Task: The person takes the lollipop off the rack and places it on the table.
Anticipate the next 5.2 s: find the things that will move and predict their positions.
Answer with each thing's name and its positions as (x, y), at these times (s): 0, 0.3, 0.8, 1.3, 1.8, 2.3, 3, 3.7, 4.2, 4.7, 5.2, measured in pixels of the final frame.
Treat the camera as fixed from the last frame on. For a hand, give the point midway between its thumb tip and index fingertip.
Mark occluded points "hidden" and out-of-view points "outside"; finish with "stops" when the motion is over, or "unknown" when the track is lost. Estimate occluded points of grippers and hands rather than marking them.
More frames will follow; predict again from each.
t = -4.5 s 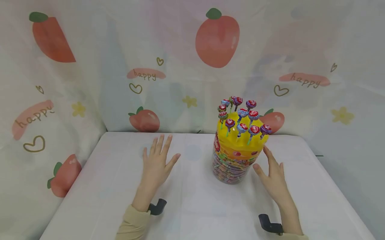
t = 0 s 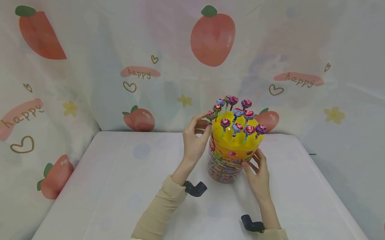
green-wrapped lollipop: (211, 117) (205, 123) (197, 135) (194, 143) (192, 148) (193, 152) stops
left hand: (216, 120) (211, 126) (203, 137) (201, 145) (199, 150) (197, 154) (198, 154) (199, 144) (205, 139) (217, 133) (228, 127)

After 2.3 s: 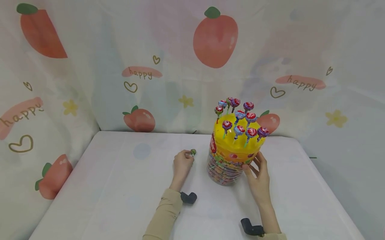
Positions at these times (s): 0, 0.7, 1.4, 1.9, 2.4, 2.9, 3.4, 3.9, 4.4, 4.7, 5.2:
purple-wrapped lollipop: (227, 127) (227, 127) (227, 127) (227, 127) (227, 127) (227, 127) (226, 126) (226, 124) (217, 123) (213, 126) (202, 135)
left hand: (198, 155) (198, 156) (199, 145) (206, 141) (218, 135) (230, 129) (232, 128) (232, 126) (225, 125) (220, 129) (209, 138)

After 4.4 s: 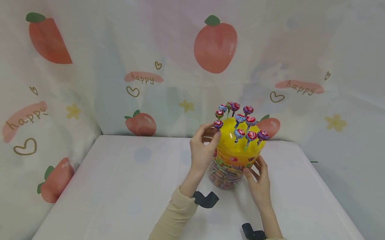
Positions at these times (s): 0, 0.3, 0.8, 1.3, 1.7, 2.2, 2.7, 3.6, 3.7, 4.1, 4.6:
purple-wrapped lollipop: (218, 126) (214, 129) (203, 139) (195, 146) (189, 150) (187, 153) (187, 156) stops
left hand: (225, 128) (221, 132) (210, 141) (203, 148) (197, 152) (193, 155) (193, 157) (193, 157) (192, 156) (192, 148) (197, 143)

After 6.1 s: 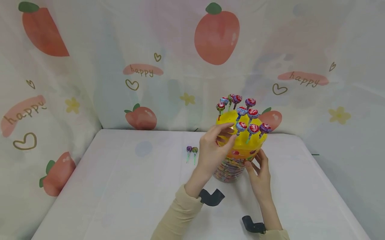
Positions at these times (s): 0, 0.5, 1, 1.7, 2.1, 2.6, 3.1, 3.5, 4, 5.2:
blue lollipop with yellow stick: (241, 127) (241, 127) (241, 128) (241, 127) (241, 127) (240, 125) (235, 123) (220, 128) (203, 138) (184, 148)
left hand: (241, 131) (245, 130) (245, 130) (245, 129) (244, 128) (245, 127) (239, 124) (225, 130) (209, 138) (190, 148)

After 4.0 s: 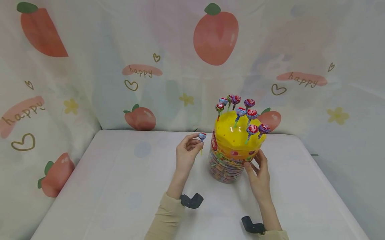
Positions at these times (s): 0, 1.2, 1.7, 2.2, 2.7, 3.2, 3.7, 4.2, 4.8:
blue lollipop with yellow stick: (202, 138) (183, 149) (183, 151) stops
left hand: (208, 139) (189, 149) (189, 150) (188, 151) (188, 148) (194, 142) (204, 139) (223, 137) (248, 134)

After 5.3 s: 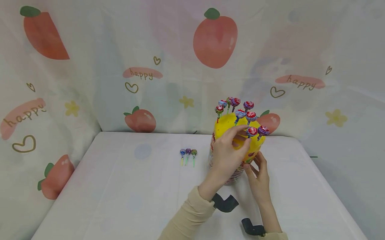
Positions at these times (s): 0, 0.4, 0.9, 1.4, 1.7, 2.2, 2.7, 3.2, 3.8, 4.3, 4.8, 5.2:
blue and pink lollipop with green stick: (252, 133) (252, 133) (253, 128) (227, 137) (214, 141) (196, 143) (185, 145) (176, 149) (176, 152) stops
left hand: (256, 133) (256, 133) (256, 129) (233, 137) (220, 141) (202, 143) (191, 145) (183, 149) (182, 151) stops

